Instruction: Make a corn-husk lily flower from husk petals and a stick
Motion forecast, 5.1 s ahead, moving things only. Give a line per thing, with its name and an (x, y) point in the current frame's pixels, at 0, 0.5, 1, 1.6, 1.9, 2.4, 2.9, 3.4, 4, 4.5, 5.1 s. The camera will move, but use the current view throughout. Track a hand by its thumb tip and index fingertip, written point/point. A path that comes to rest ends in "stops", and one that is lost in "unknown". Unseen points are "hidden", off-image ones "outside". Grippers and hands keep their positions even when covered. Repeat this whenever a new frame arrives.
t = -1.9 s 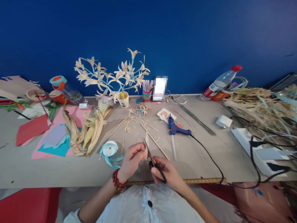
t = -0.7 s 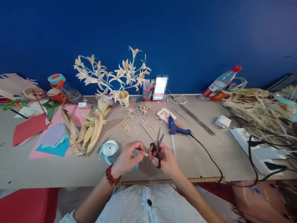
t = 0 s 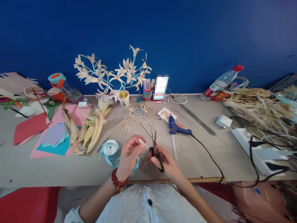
black-handled scissors: (155, 151) (152, 158) (152, 158) (153, 160) (153, 160) (153, 160) (153, 160) (154, 162) (161, 147) (161, 147) (155, 161)
small corn-husk petal: (142, 142) (142, 142) (142, 142) (143, 144) (144, 145) (145, 146) (144, 147) (143, 150) (148, 154) (146, 148) (143, 145)
left hand: (143, 144)/(142, 147) (144, 143)/(143, 147) (144, 144)/(142, 148) (144, 145)/(143, 149) (145, 147)/(144, 151) (146, 148)/(143, 152) (145, 148)/(142, 152) (144, 151)/(143, 154) (145, 153)/(144, 156) (147, 148)/(146, 151) (146, 147)/(144, 151)
right hand: (150, 159)/(153, 157) (148, 168)/(155, 165) (148, 169)/(157, 167) (150, 170)/(159, 168) (152, 170)/(158, 168) (151, 170)/(159, 169) (151, 171)/(160, 169) (151, 170)/(162, 169) (149, 156)/(155, 149) (148, 156)/(154, 150) (152, 171)/(159, 167)

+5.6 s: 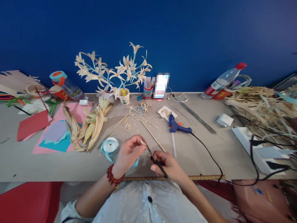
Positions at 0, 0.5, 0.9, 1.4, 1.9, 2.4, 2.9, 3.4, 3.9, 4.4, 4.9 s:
small corn-husk petal: (143, 143) (143, 143) (143, 144) (144, 144) (143, 145) (139, 141) (136, 138) (143, 142) (146, 145) (148, 146) (152, 145)
left hand: (145, 145)/(143, 149) (145, 146)/(142, 149) (145, 147)/(142, 150) (145, 147)/(141, 150) (145, 146)/(143, 149) (139, 141)/(139, 144) (137, 138)/(137, 141) (143, 140)/(143, 144) (145, 146)/(148, 142) (145, 145)/(147, 148) (150, 145)/(152, 147)
right hand: (151, 168)/(159, 165) (150, 168)/(160, 165) (151, 168)/(159, 164) (150, 168)/(160, 165) (149, 167)/(159, 166) (151, 158)/(159, 160) (153, 158)/(157, 154) (152, 147)/(146, 143) (151, 145)/(150, 147) (152, 146)/(151, 150) (155, 144)/(156, 149)

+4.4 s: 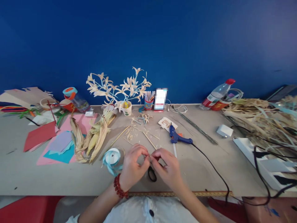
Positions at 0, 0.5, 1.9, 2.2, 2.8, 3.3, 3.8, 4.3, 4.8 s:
small corn-husk petal: (149, 157) (153, 155) (157, 154) (156, 157) (158, 155) (156, 155) (166, 150) (162, 152) (166, 152)
left hand: (147, 156)/(148, 159) (151, 155)/(153, 158) (144, 151)/(147, 154) (151, 154)/(153, 159) (147, 152)/(150, 155) (152, 156)/(156, 158) (150, 157)/(153, 161) stops
right hand: (153, 157)/(153, 161) (157, 155)/(157, 159) (162, 156)/(162, 159) (159, 157)/(159, 159) (162, 157)/(162, 159) (158, 157)/(157, 155) (168, 152)/(166, 154) (166, 152)/(164, 156) (168, 152)/(166, 154)

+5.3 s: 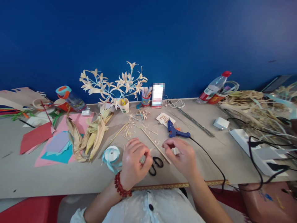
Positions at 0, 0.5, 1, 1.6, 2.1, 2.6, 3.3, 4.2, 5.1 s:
small corn-husk petal: (164, 146) (162, 148) (155, 151) (151, 154) (148, 155) (148, 156) (144, 133) (142, 119) hidden
left hand: (148, 152)/(150, 157) (148, 152)/(150, 158) (148, 152)/(152, 154) (142, 147)/(149, 150) (147, 152)/(147, 147) (140, 147)/(142, 145) (135, 151)/(134, 154) (133, 153)/(133, 155) (115, 147)/(118, 144)
right hand: (166, 146)/(164, 148) (164, 147)/(162, 149) (160, 147)/(158, 152) (154, 159)/(155, 162) (152, 159)/(153, 163) (152, 161)/(154, 165) (149, 138)/(147, 139) (144, 121)/(143, 123) (171, 161)/(162, 154)

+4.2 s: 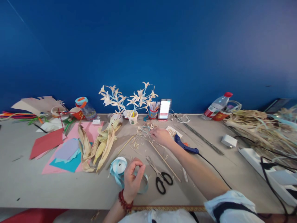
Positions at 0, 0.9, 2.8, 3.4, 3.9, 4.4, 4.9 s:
long narrow corn-husk strip: hidden hidden hidden (151, 156) (152, 157) (148, 160) (145, 157)
left hand: (143, 165)/(143, 168) (127, 158)/(128, 155) (77, 180)/(84, 168) (147, 157)/(147, 160) (139, 145)/(139, 142) (148, 158)/(147, 162) (147, 158)/(146, 164)
right hand: (152, 134)/(151, 135) (182, 177)/(172, 169) (177, 161)/(177, 146) (174, 168)/(168, 161) (161, 163)/(160, 170) (159, 172)/(160, 175) (168, 183)/(169, 182)

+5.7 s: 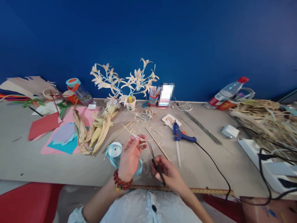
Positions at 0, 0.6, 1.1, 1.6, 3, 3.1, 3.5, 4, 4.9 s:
long narrow corn-husk strip: (140, 139) (145, 139) (145, 140) (144, 139) (144, 138) (144, 138) (145, 140) (147, 141) (147, 144)
left hand: (139, 138)/(139, 140) (150, 142)/(149, 147) (150, 143)/(150, 146) (149, 144)/(150, 148) (149, 147)/(148, 151) (149, 147)/(148, 152) (148, 148)/(147, 152) (150, 151)/(148, 156) (148, 154)/(146, 158)
right hand: (156, 174)/(158, 168) (158, 169)/(158, 167) (156, 169)/(159, 167) (154, 171)/(160, 170) (157, 173)/(160, 170) (156, 172)/(160, 171) (155, 172)/(160, 172) stops

